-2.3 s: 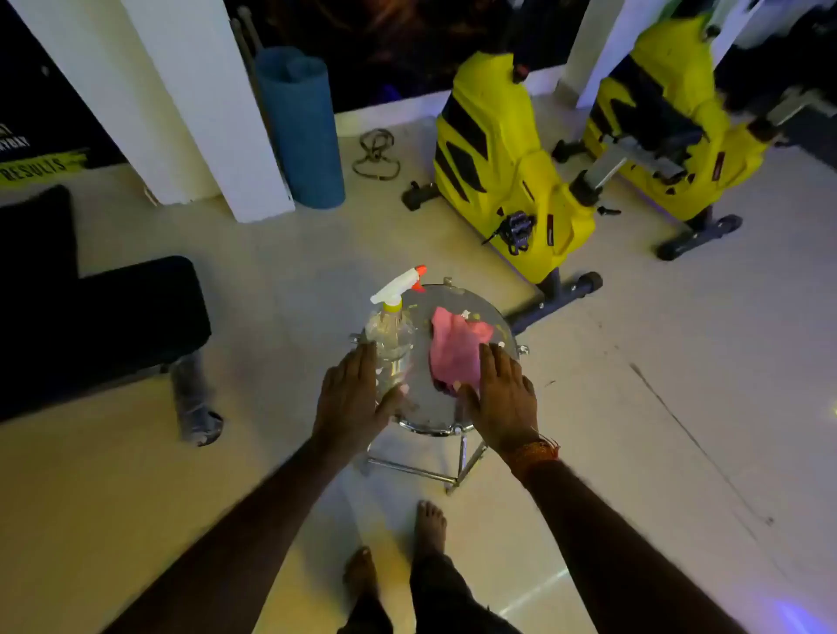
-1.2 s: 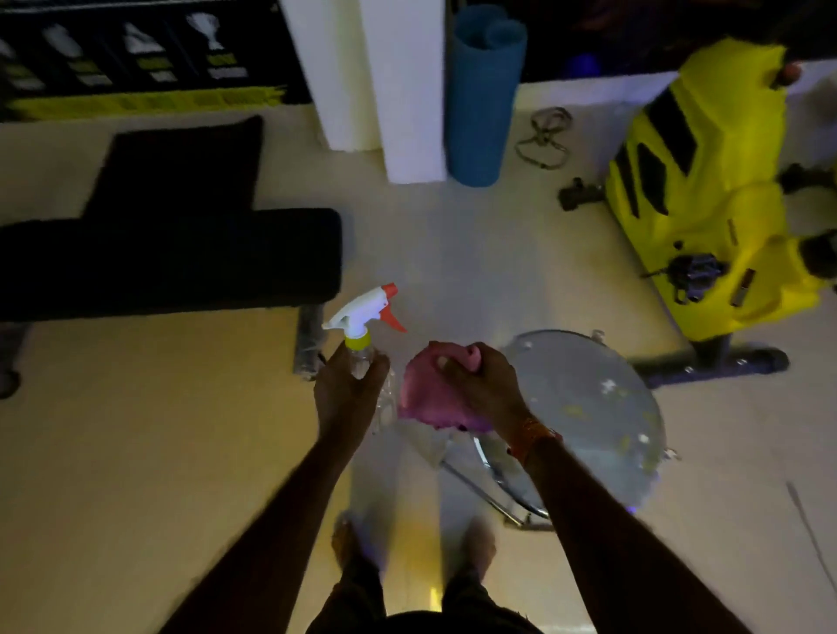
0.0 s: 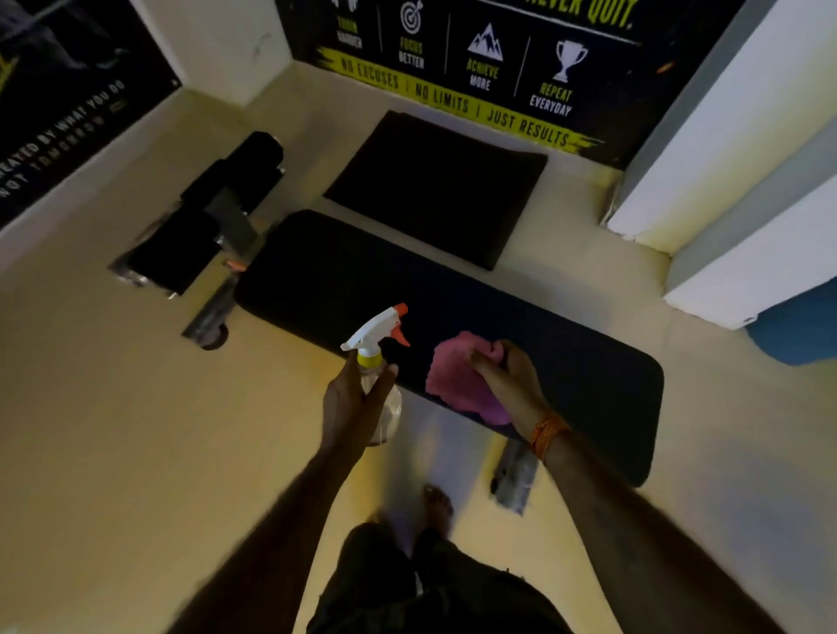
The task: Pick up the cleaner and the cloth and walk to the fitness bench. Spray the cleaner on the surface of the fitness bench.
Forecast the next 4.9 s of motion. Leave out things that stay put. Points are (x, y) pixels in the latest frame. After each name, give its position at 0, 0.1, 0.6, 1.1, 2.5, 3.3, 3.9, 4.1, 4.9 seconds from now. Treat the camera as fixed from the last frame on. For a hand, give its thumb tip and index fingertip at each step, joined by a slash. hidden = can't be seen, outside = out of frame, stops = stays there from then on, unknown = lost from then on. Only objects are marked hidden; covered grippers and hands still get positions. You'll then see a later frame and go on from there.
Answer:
clear spray bottle with white and red trigger: (374, 376) (380, 334) (406, 262) (404, 263) (283, 268) (289, 324) (353, 315) (351, 332) (368, 334)
pink cloth: (467, 376) (470, 342) (466, 296) (468, 308) (478, 305) stops
left hand: (391, 369)/(380, 360) (396, 329)/(387, 325) (418, 261)/(409, 259) (415, 261)/(409, 261) (295, 245)/(289, 244) (289, 294)/(275, 288) (367, 291)/(361, 277) (366, 310)/(361, 306) (392, 315)/(390, 307)
right hand: (469, 354)/(479, 365) (471, 322)/(483, 334) (472, 289)/(478, 292) (474, 301)/(494, 299) (330, 279)/(331, 240) (347, 309)/(336, 269) (400, 327)/(410, 286) (401, 337)/(411, 295) (422, 362)/(433, 318)

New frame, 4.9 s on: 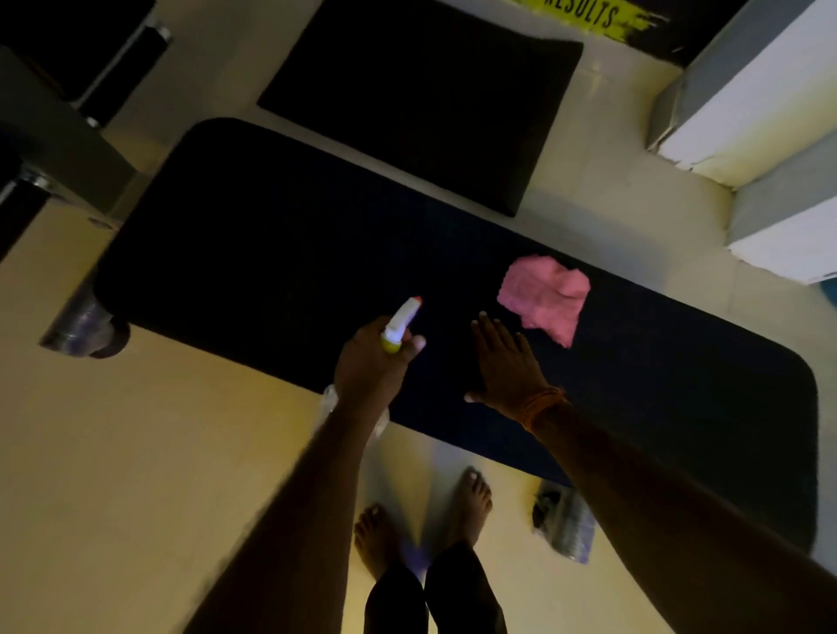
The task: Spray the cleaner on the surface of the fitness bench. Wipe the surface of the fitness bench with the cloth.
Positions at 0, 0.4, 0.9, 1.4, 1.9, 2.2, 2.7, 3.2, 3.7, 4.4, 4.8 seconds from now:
clear spray bottle with white and red trigger: (375, 369) (397, 339) (475, 273) (571, 296) (562, 298) stops
pink cloth: (544, 297) (544, 297) (534, 298) (640, 359) (571, 396) (433, 335) (263, 236) (257, 184) (269, 183) (243, 148) (226, 143)
left hand: (423, 334)/(410, 311) (443, 301)/(423, 276) (508, 255)/(502, 229) (607, 294)/(607, 268) (546, 334)/(512, 323) (426, 308)/(418, 296) (226, 206)/(235, 205) (204, 188)/(183, 181) (217, 236)/(168, 210) (223, 238)/(171, 213) (233, 249)/(166, 219)
right hand: (465, 396)/(478, 317) (469, 382)/(475, 323) (540, 293)/(573, 258) (658, 354)/(656, 342) (589, 384)/(577, 375) (444, 313)/(446, 319) (284, 198)/(278, 193) (235, 152)/(279, 127) (230, 179)/(239, 147) (215, 155)/(214, 124) (193, 149)/(194, 126)

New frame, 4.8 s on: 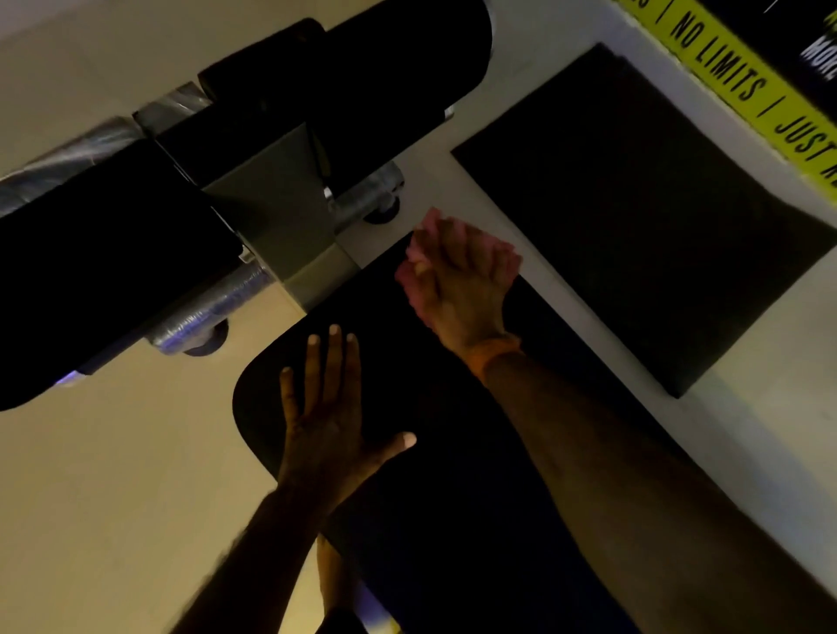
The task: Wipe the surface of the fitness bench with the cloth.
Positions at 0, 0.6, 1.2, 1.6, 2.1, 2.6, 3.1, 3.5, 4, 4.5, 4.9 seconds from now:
pink cloth: (456, 267) (576, 393) (547, 368) (415, 319) (469, 328) (542, 485) (472, 541) (389, 459) (327, 405) (341, 425) (320, 416)
left hand: (419, 433)/(350, 338) (470, 518)/(408, 395) (425, 512)/(367, 392) (398, 479)/(326, 373) (394, 479)/(320, 374) (436, 537)/(385, 421) (457, 481)/(461, 489) (357, 399)/(327, 370) (389, 400)/(372, 348) (412, 423)/(391, 363) (396, 409)/(363, 346)
right hand: (420, 266)/(428, 228) (544, 402)/(573, 360) (517, 382)/(533, 335) (398, 343)/(388, 304) (462, 353)/(453, 314) (533, 505)/(531, 460) (501, 518)/(504, 472) (431, 415)/(439, 406) (450, 393)/(456, 342) (451, 407)/(449, 352) (448, 410)/(448, 354)

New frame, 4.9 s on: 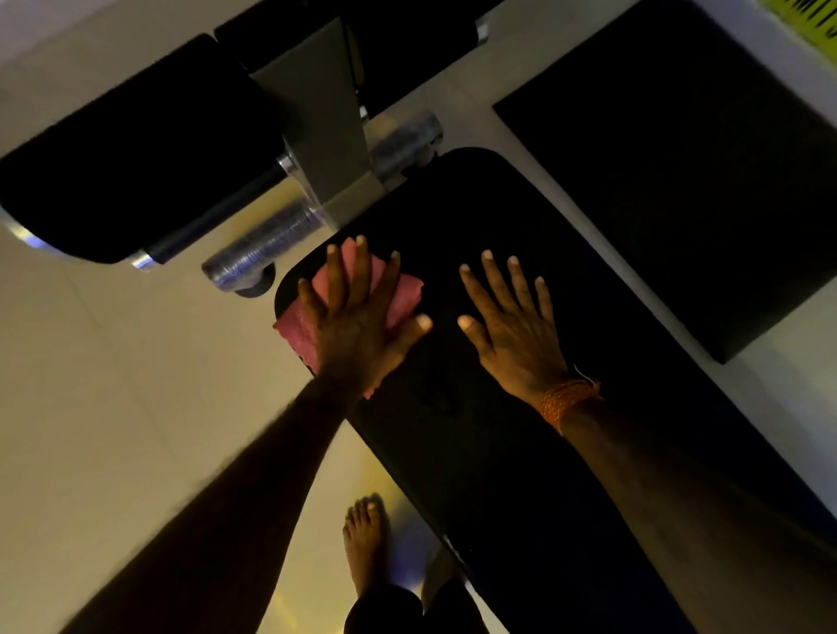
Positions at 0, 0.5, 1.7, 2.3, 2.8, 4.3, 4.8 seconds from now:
pink cloth: (348, 312) (338, 301) (412, 400) (479, 437) (516, 360) (654, 477) (589, 467)
left hand: (416, 309)/(390, 255) (397, 290)/(391, 248) (455, 418)/(480, 377) (530, 473)/(560, 429) (568, 375)/(597, 334) (684, 551)/(754, 561) (632, 517)/(694, 513)
right hand: (466, 317)/(470, 269) (450, 327)/(459, 277) (544, 408)/(564, 363) (612, 475)/(646, 440) (674, 470)/(711, 445) (656, 630)/(710, 628) outside

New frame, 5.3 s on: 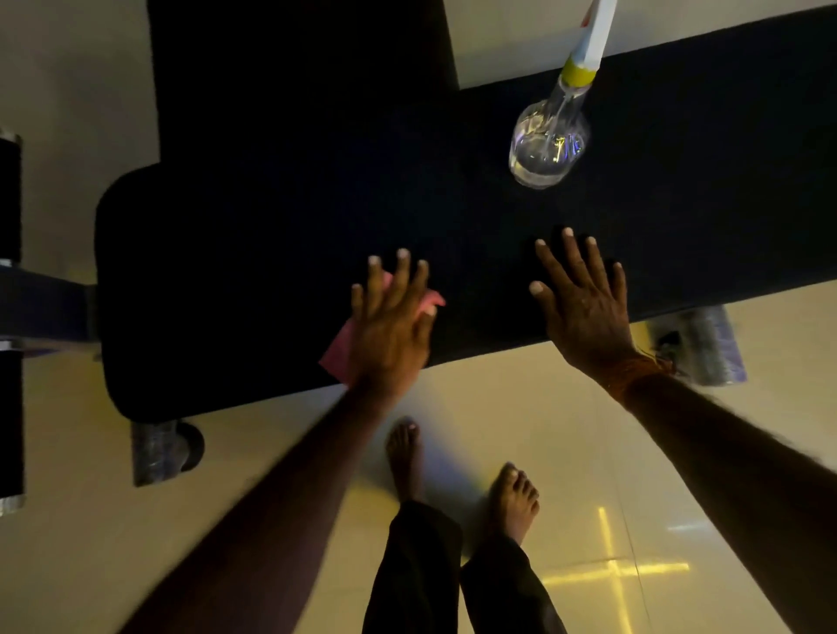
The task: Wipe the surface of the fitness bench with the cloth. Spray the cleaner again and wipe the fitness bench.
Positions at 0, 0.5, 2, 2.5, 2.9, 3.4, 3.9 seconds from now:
clear spray bottle with white and red trigger: (562, 108) (562, 108) (562, 108) (562, 108) (562, 108) (572, 102) outside
pink cloth: (378, 329) (428, 336) (437, 163) (462, 253) (479, 243) (483, 249) (475, 236)
left hand: (423, 305)/(413, 263) (473, 298)/(462, 254) (465, 132)/(456, 89) (503, 226)/(493, 176) (514, 203)/(494, 167) (546, 230)/(509, 162) (692, 195)/(681, 117)
right hand: (541, 283)/(546, 244) (573, 283)/(579, 244) (556, 214)/(580, 179) (577, 229)/(596, 189) (575, 230)/(596, 189) (567, 80)/(584, 48) outside

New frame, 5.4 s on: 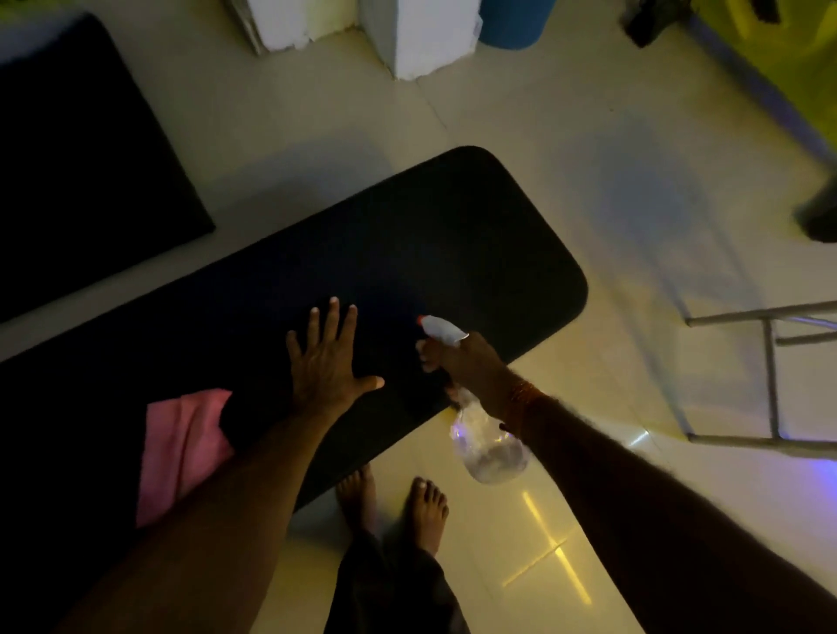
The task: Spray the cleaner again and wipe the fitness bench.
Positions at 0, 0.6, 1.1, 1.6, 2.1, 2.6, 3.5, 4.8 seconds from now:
clear spray bottle with white and red trigger: (471, 403) (405, 418) (437, 484) (313, 391) (113, 371) outside outside hidden
pink cloth: (180, 447) (180, 447) (180, 447) (185, 461) (146, 498) (150, 564) (353, 315) (479, 220)
left hand: (384, 380)/(350, 303) (309, 418)/(261, 342) (311, 443)/(270, 365) (216, 410)/(175, 378) (81, 506)/(62, 526) (74, 575)/(102, 580) (319, 316)/(307, 292) (421, 233)/(388, 188)
right hand: (422, 343)/(422, 330) (338, 375)/(348, 359) (374, 426)/(379, 405) (262, 341)/(270, 333) (56, 366)/(73, 308) outside (348, 293)/(356, 260) (457, 183)/(479, 161)

